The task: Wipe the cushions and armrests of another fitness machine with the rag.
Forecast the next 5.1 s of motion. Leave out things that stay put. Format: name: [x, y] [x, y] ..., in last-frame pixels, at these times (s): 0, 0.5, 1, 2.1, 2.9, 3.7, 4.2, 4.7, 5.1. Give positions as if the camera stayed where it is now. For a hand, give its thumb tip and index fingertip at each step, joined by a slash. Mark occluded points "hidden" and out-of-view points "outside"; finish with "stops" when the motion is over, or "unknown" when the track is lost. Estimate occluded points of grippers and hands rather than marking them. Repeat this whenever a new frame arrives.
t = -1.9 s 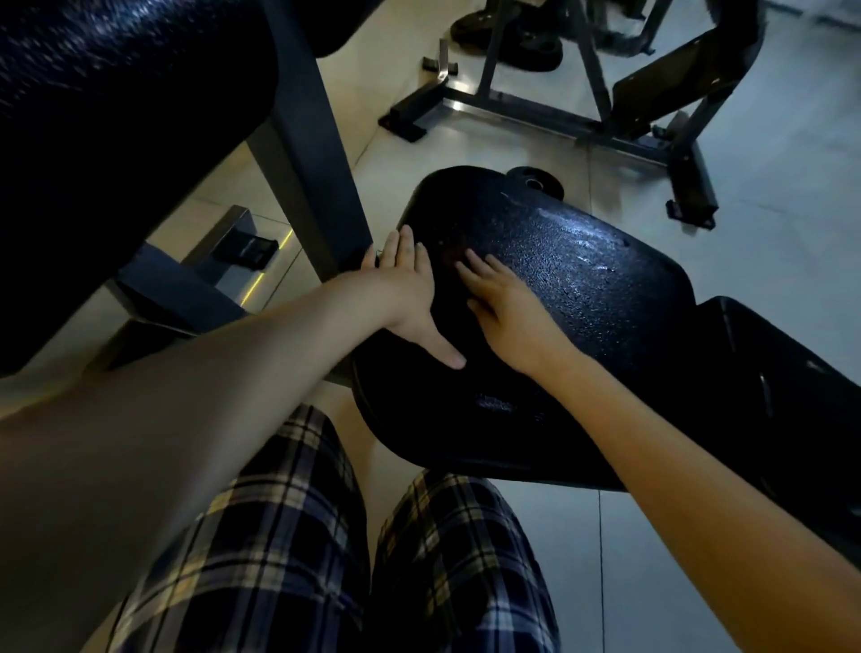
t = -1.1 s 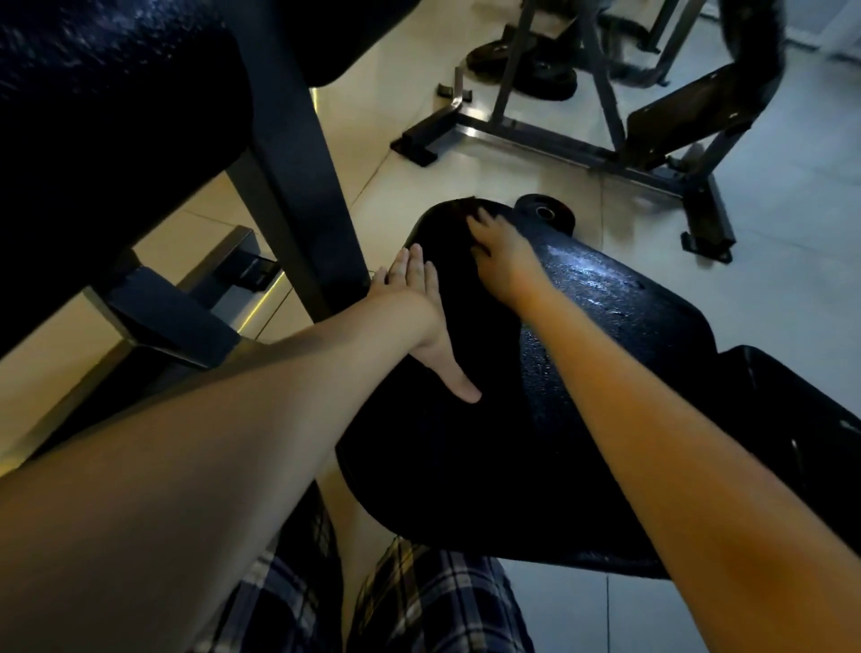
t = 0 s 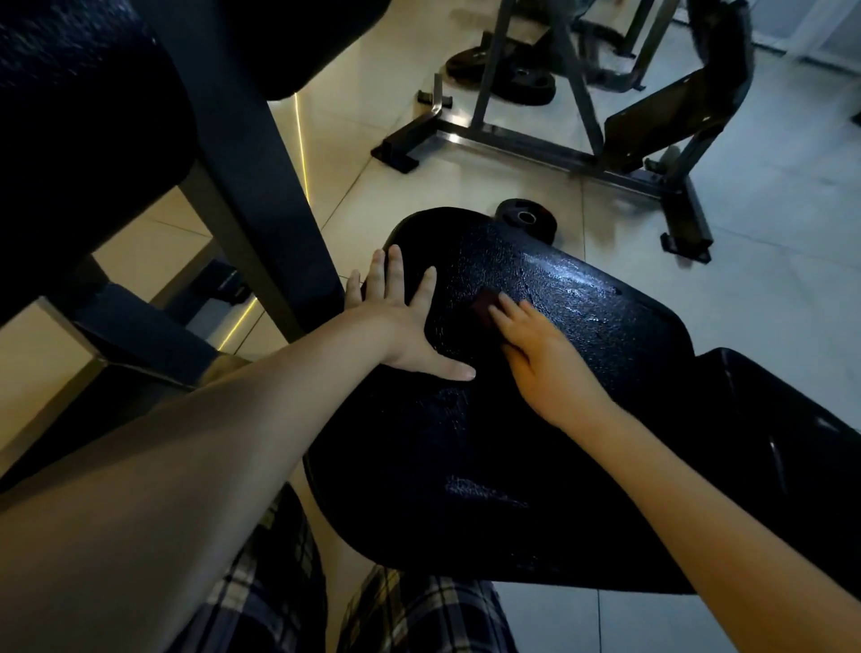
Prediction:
dark red rag: [492, 307] [495, 244] [508, 236] [531, 252] [562, 258] [575, 263] [584, 285] [614, 426] [625, 282]
left hand: [471, 378]/[428, 266] [470, 386]/[430, 268] [474, 386]/[429, 268] [479, 387]/[432, 268] [528, 387]/[496, 271] [535, 389]/[498, 273] stops
right hand: [508, 339]/[489, 296] [497, 277]/[490, 240] [520, 263]/[509, 231] [535, 280]/[533, 250] [568, 282]/[566, 251] [582, 286]/[579, 256] [601, 314]/[591, 283] [633, 478]/[623, 423] [642, 299]/[638, 278]

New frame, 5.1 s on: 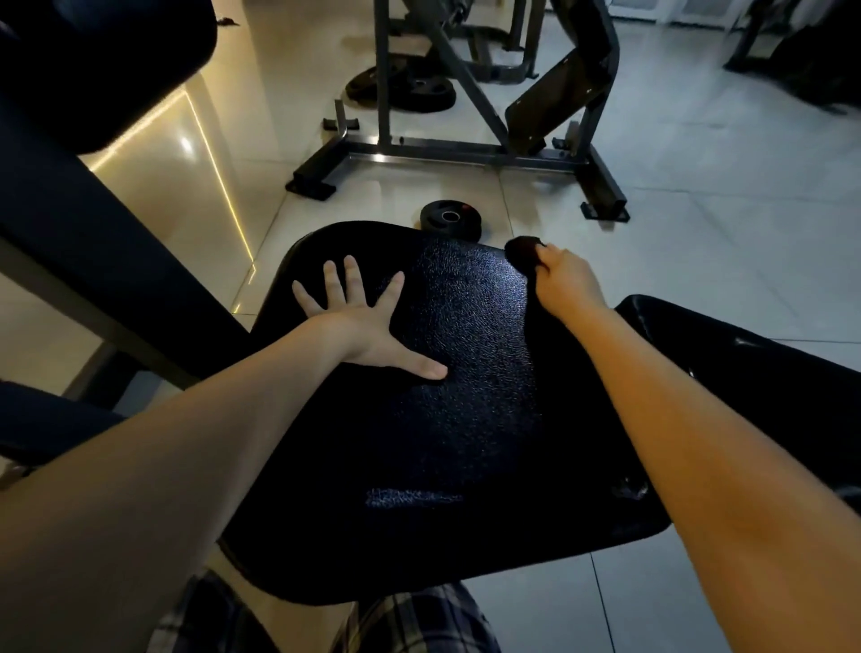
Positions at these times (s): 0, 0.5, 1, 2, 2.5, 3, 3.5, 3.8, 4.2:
dark red rag: [527, 254] [558, 366] [549, 305] [600, 464] [526, 322] [531, 432] [478, 368] [449, 471] [440, 341]
left hand: [448, 377]/[398, 274] [448, 377]/[399, 273] [451, 372]/[400, 274] [446, 376]/[399, 278] [451, 374]/[400, 280] [411, 544]/[429, 366] [357, 568]/[413, 376] [353, 570]/[414, 376] [355, 569]/[402, 366]
right hand: [545, 266]/[539, 248] [582, 408]/[561, 363] [569, 337]/[555, 300] [637, 533]/[598, 478] [547, 345]/[533, 306] [554, 479]/[529, 424] [504, 405]/[488, 357] [490, 514]/[455, 470] [455, 377]/[439, 331]

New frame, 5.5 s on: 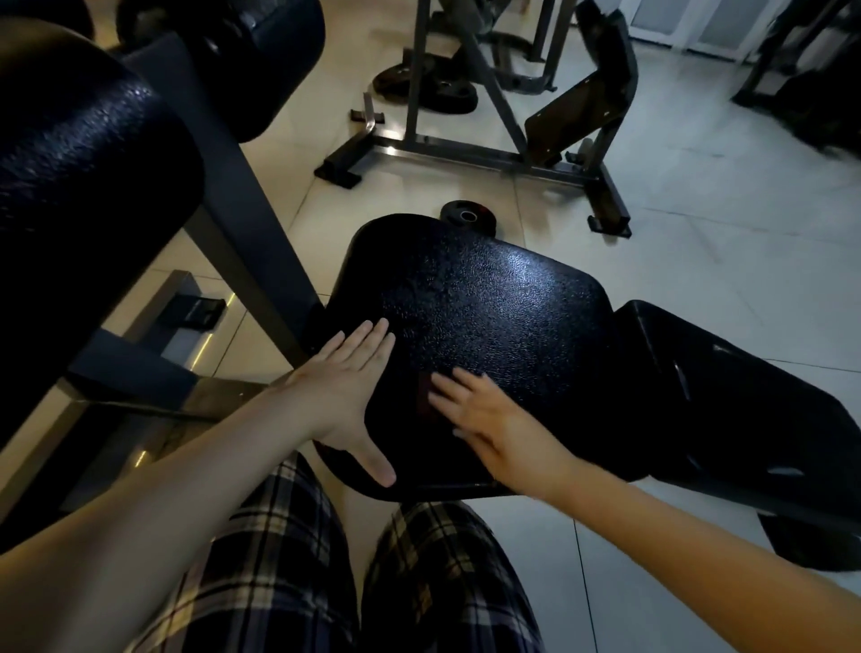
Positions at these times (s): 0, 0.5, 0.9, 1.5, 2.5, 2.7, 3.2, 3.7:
dark red rag: [428, 394] [420, 390] [411, 363] [427, 435] [350, 406] [341, 309] [349, 401] [336, 432]
left hand: [395, 483]/[393, 328] [394, 485]/[379, 327] [398, 486]/[374, 324] [394, 489]/[366, 329] [288, 317]/[289, 271] [307, 307]/[330, 277] [375, 312]/[384, 265] [401, 338]/[390, 272]
right hand: [456, 423]/[429, 392] [451, 427]/[425, 392] [435, 388]/[410, 355] [457, 465]/[423, 436] [384, 434]/[348, 403] [361, 329]/[341, 300] [380, 429]/[348, 401] [387, 451]/[348, 431]

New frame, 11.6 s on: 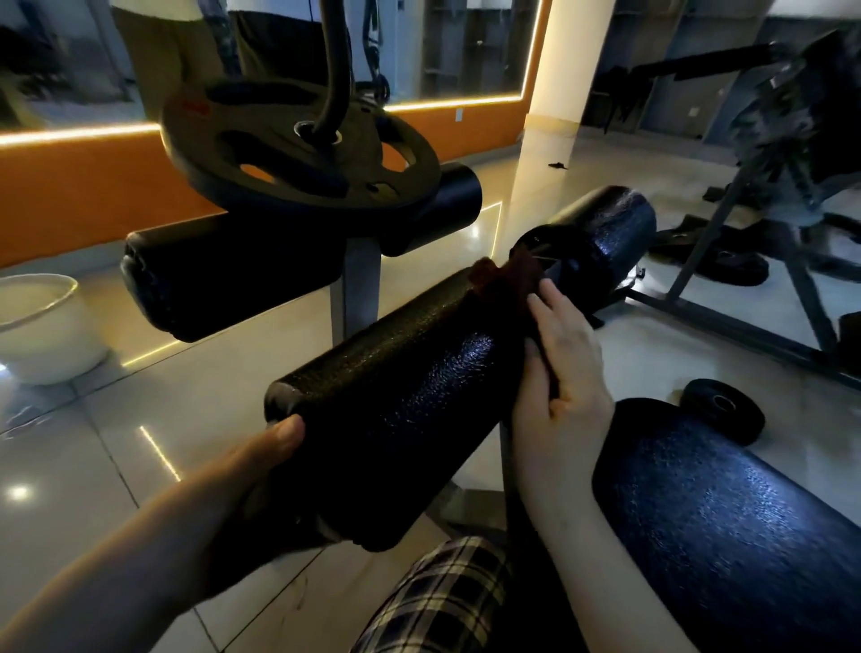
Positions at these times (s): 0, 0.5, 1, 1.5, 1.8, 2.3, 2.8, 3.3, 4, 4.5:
dark red rag: hidden hidden [708, 286] [611, 213] [613, 203] [613, 216] [632, 190] [631, 213] [628, 212] [619, 222]

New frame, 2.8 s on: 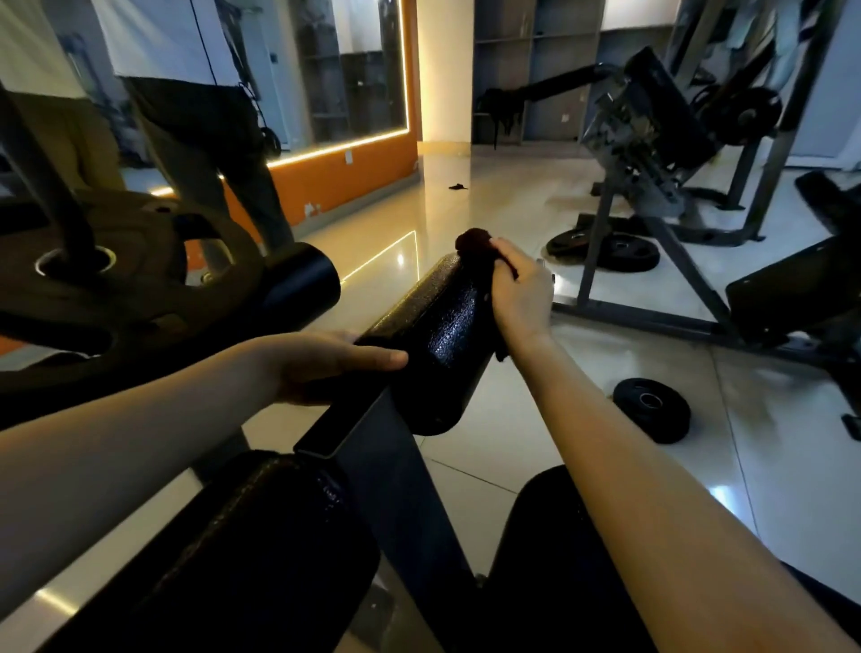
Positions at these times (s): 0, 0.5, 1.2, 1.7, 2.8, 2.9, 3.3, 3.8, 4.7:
dark red rag: [479, 253] [472, 293] [470, 290] [452, 318] [473, 260] [483, 254] [452, 311] [467, 329] [448, 326]
left hand: [415, 385]/[407, 374] [437, 435]/[424, 285] [445, 438]/[439, 293] [427, 397]/[423, 332] [425, 389]/[416, 353] [425, 386]/[419, 355] [437, 434]/[435, 297] [420, 416]/[438, 299] [426, 368]/[427, 325]
right hand: [498, 264]/[485, 241] [479, 331]/[477, 292] [478, 315]/[479, 280] [451, 356]/[457, 307] [492, 278]/[480, 248] [503, 271]/[495, 241] [468, 343]/[460, 300] [464, 381]/[473, 328] [452, 384]/[449, 330]

